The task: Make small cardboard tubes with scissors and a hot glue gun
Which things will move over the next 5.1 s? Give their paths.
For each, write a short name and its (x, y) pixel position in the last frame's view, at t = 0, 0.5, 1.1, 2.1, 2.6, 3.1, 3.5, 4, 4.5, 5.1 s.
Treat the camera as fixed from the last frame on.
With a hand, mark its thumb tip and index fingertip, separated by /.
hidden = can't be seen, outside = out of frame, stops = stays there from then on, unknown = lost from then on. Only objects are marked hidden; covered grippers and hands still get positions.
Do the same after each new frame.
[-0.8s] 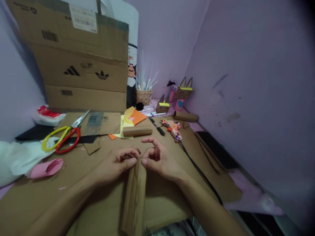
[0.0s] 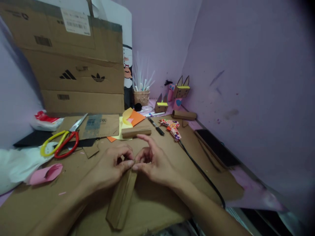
rolled brown cardboard tube: (123, 195) (127, 143) (136, 144) (136, 148) (136, 150) (137, 150) (137, 150) (137, 152) (139, 152) (135, 148)
left hand: (135, 162)/(132, 166) (111, 137)/(109, 140) (119, 143)/(121, 143) (122, 147)/(124, 153) (135, 157)/(135, 152) (132, 153)/(135, 148) (132, 153)/(133, 156) (132, 151)/(132, 155) (138, 157)/(137, 153) (129, 150)/(125, 156)
right hand: (133, 167)/(137, 136) (142, 148)/(149, 143) (143, 144)/(144, 144) (154, 139)/(148, 148) (142, 151)/(140, 149) (144, 149)/(141, 147) (141, 152)/(138, 150) (143, 149)/(143, 150) (139, 156)/(139, 152) (146, 148)/(146, 153)

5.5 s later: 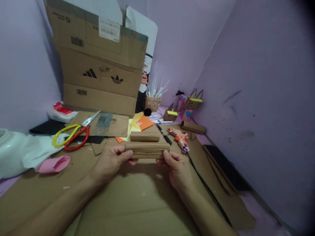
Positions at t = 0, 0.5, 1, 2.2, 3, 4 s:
left hand: (137, 153)/(135, 160) (132, 146)/(125, 153) (136, 150)/(133, 151) (138, 158)/(136, 160) (134, 151)/(130, 159) (140, 157)/(137, 167)
right hand: (163, 151)/(159, 157) (159, 156)/(161, 149) (160, 162)/(159, 164) (160, 152)/(159, 157) (161, 152)/(160, 150) (164, 153)/(165, 162)

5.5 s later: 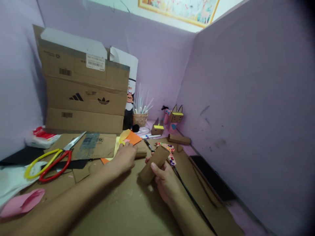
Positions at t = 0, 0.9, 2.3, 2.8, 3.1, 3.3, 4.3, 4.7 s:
rolled brown cardboard tube: (154, 165) (136, 167) (139, 167) (138, 169) (138, 169) (138, 169) (138, 170) (133, 170)
rolled brown cardboard tube: (135, 155) (124, 166) (130, 166) (127, 168) (127, 169) (127, 169) (121, 164) (114, 166)
left hand: (135, 158)/(139, 151) (128, 177)/(127, 162) (131, 167)/(131, 157) (129, 164)/(131, 160) (119, 162)/(117, 167) (120, 166)/(116, 171) (126, 163)/(124, 159) (120, 165)/(118, 160)
right hand: (152, 164)/(152, 156) (130, 181)/(131, 161) (129, 176)/(132, 161) (128, 179)/(130, 164) (129, 180)/(130, 165) (129, 181)/(130, 165) (131, 172)/(132, 162) (149, 145)/(151, 152)

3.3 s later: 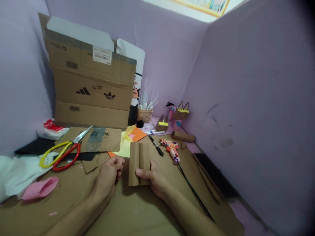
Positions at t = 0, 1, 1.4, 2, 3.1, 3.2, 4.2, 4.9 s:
rolled brown cardboard tube: (134, 163) (128, 158) (121, 160) (121, 160) (121, 158) (122, 158) (123, 156) (124, 161)
cardboard tube with a loose seam: (184, 136) (184, 136) (184, 136) (180, 133) (128, 158) (129, 159) (132, 157) (133, 161)
left hand: (127, 160)/(123, 165) (133, 157)/(130, 153) (127, 159)/(124, 155) (126, 159)/(124, 154) (123, 157)/(127, 150) (125, 158)/(127, 152) (127, 165)/(130, 154) (126, 164)/(128, 153)
right hand: (136, 174)/(136, 160) (138, 166)/(138, 157) (154, 141)/(156, 148) (177, 130)/(178, 128) (129, 160)/(125, 150) (130, 159)/(126, 150) (131, 169)/(127, 148) (136, 167)/(128, 151)

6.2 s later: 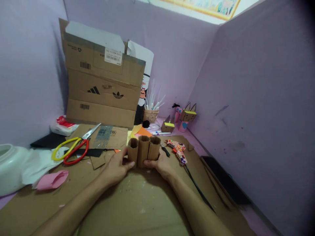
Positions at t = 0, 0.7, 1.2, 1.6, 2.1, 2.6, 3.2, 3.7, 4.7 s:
rolled brown cardboard tube: (154, 151) (155, 150) (154, 151) (151, 156) (150, 156) (153, 155) (194, 135) (198, 143) (198, 143)
rolled brown cardboard tube: (132, 153) (134, 151) (132, 151) (129, 155) (128, 156) (129, 154) (125, 151) (126, 155) hidden
cardboard tube with a loose seam: (143, 151) (145, 151) (143, 151) (140, 155) (139, 155) (141, 156) (136, 153) (139, 158) (143, 173)
left hand: (135, 162)/(137, 152) (137, 161)/(137, 146) (139, 162)/(136, 151) (142, 159)/(137, 151) (141, 159)/(138, 151) (139, 166)/(135, 159) (137, 158)/(132, 151) (140, 165)/(137, 154) (138, 161)/(136, 156)
right hand: (143, 163)/(146, 149) (144, 164)/(146, 151) (143, 165)/(144, 151) (141, 163)/(141, 149) (145, 154)/(141, 149) (139, 169)/(142, 159) (191, 133)/(191, 132) (148, 150)/(151, 141) (137, 177)/(135, 171)

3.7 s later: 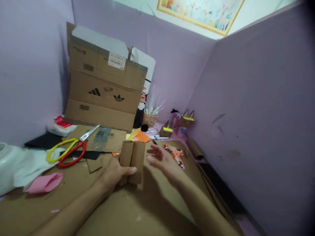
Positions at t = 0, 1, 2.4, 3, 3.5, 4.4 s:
rolled brown cardboard tube: (125, 159) hidden (133, 171) (133, 171) (133, 171) hidden
cardboard tube with a loose seam: (137, 163) (141, 178) (141, 166) (137, 163) (142, 160) (141, 165)
left hand: (138, 170)/(136, 158) (136, 166)/(134, 160) (132, 163)/(130, 164) (129, 160)/(122, 166) (133, 164)/(128, 165) (141, 170)/(136, 173)
right hand: (147, 155)/(150, 145) (135, 182)/(132, 176) (144, 169)/(140, 162) (137, 175)/(138, 161) (147, 163)/(145, 167) (144, 167)/(142, 168)

